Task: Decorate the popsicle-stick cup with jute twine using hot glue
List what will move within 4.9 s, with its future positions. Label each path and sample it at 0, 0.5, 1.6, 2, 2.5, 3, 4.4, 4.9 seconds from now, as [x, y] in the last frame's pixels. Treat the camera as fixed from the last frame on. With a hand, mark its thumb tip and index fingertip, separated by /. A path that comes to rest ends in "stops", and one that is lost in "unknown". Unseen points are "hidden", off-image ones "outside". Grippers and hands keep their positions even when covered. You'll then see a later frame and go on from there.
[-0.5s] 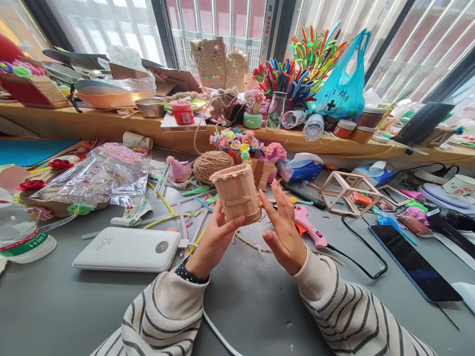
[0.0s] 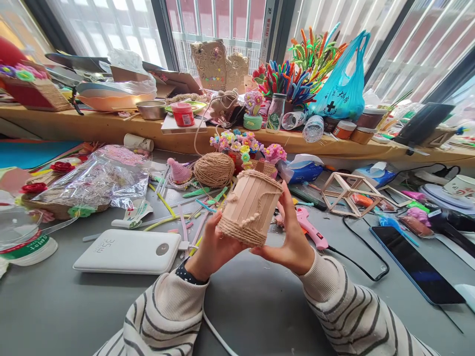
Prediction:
popsicle-stick cup with jute twine trim: [250, 208] [250, 204] [177, 180] [174, 182] [195, 180] [195, 182] [208, 187] [205, 190]
short piece of jute twine: hidden hidden hidden [234, 233] [247, 221] [253, 214] [244, 212] [238, 218]
left hand: [221, 208]/[248, 208] [251, 224]/[244, 194] [168, 196]/[188, 191] [164, 198]/[191, 193] [179, 197]/[205, 201] [177, 201]/[204, 203] [182, 206]/[222, 195] [180, 210]/[223, 197]
right hand: [249, 249]/[281, 185] [249, 236]/[284, 185] [224, 226]/[218, 224] [232, 222]/[230, 225] [249, 221]/[242, 218] [251, 217]/[247, 214] [247, 232]/[240, 202] [243, 237]/[232, 212]

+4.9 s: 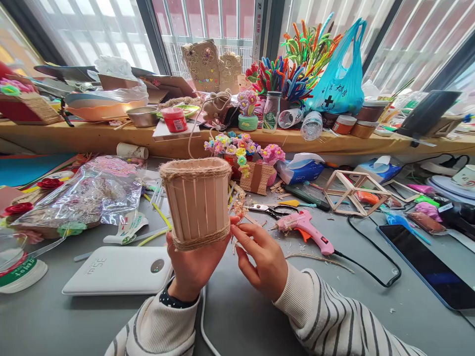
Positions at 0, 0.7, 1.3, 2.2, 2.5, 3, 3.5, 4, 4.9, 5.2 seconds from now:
popsicle-stick cup with jute twine trim: [197, 202] [198, 204] [206, 204] [217, 206] [217, 206] [216, 206] stops
short piece of jute twine: [235, 229] [237, 237] [242, 231] [243, 232] [243, 232] [240, 240] hidden hidden hidden hidden
left hand: [169, 228]/[218, 207] [169, 229]/[217, 210] [170, 229]/[217, 207] [180, 230]/[217, 205] [182, 229]/[220, 207] [181, 229]/[226, 211] [177, 231]/[222, 210] [179, 230]/[221, 209] [182, 228]/[223, 208] [183, 227]/[223, 208]
right hand: [242, 249]/[228, 224] [257, 239]/[254, 232] [262, 224]/[260, 224] [257, 226]/[254, 224] [259, 225]/[255, 223] [260, 226]/[255, 223] [260, 227]/[256, 221] [255, 276]/[246, 273] [263, 270]/[270, 218] [268, 267]/[268, 218]

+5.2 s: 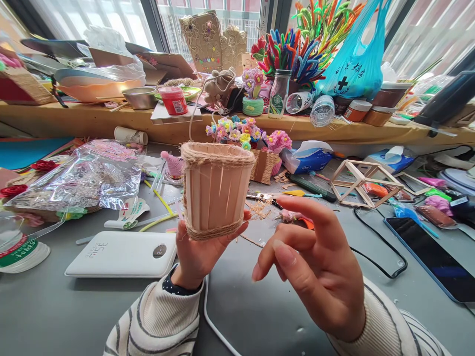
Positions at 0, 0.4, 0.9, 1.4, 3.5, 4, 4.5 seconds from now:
left hand: [184, 213]/[226, 195] [183, 213]/[226, 194] [181, 213]/[226, 193] [181, 214]/[224, 194] [183, 212]/[232, 204] unknown
right hand: [277, 257]/[280, 204] [276, 242]/[269, 198] [273, 222]/[260, 200] [267, 230]/[258, 202] [231, 339]/[192, 324] [239, 317]/[197, 317] [265, 330]/[228, 308]

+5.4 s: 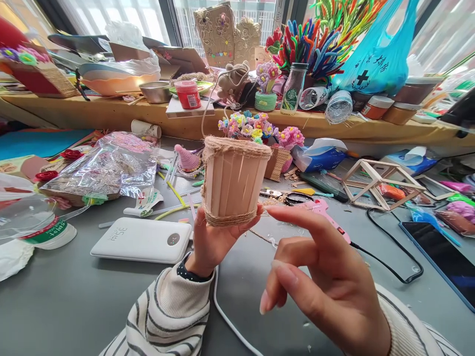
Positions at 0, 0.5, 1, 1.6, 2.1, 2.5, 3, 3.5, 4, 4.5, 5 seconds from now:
right hand: [274, 274]/[269, 211] [273, 231]/[257, 210] [266, 234]/[254, 215] [265, 254]/[233, 252] [266, 253]/[230, 256] [242, 323]/[216, 298] [245, 330]/[213, 315] [278, 274]/[285, 232] [293, 240]/[287, 179] [286, 249]/[276, 180] [298, 197]/[295, 194]

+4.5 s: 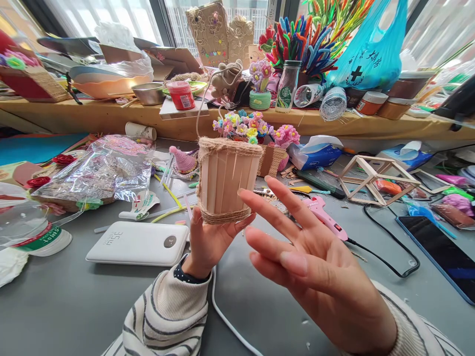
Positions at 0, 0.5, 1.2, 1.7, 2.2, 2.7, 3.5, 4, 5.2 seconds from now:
left hand: [198, 200]/[234, 186] [189, 202]/[236, 190] [188, 204]/[232, 189] [189, 207]/[236, 189] [192, 209]/[246, 198] [192, 208]/[241, 192] [189, 206]/[240, 196] [187, 206]/[241, 196] [193, 206]/[237, 192]
right hand: [279, 248]/[267, 180] [292, 196]/[289, 193] [269, 214]/[271, 210] [271, 210]/[270, 210] [272, 207]/[271, 208] [273, 208]/[272, 209] [275, 209]/[275, 211] [276, 209]/[275, 211] [277, 204]/[275, 208]

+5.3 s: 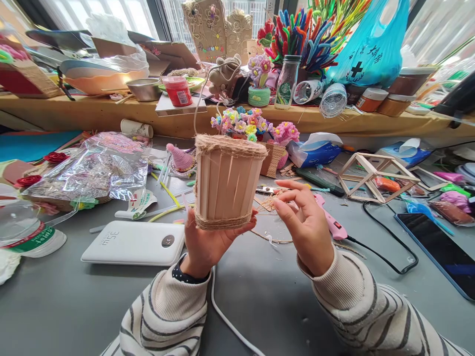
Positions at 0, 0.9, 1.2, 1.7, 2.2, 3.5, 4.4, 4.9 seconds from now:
popsicle-stick cup with jute twine trim: [228, 182] [227, 181] [227, 181] [228, 182] [232, 183] [239, 184] [239, 180] [270, 202]
left hand: [191, 204]/[235, 190] [192, 205]/[234, 189] [192, 205]/[234, 189] [193, 205]/[234, 188] [196, 206]/[234, 188] [204, 204]/[239, 193] [224, 205]/[240, 198] [261, 225]/[255, 199]
right hand: [275, 202]/[274, 207] [274, 207]/[272, 208] [275, 205]/[272, 204] [275, 205]/[273, 204] [277, 206]/[273, 205] [278, 205]/[276, 207] [283, 198]/[283, 200] [284, 206]/[282, 204]

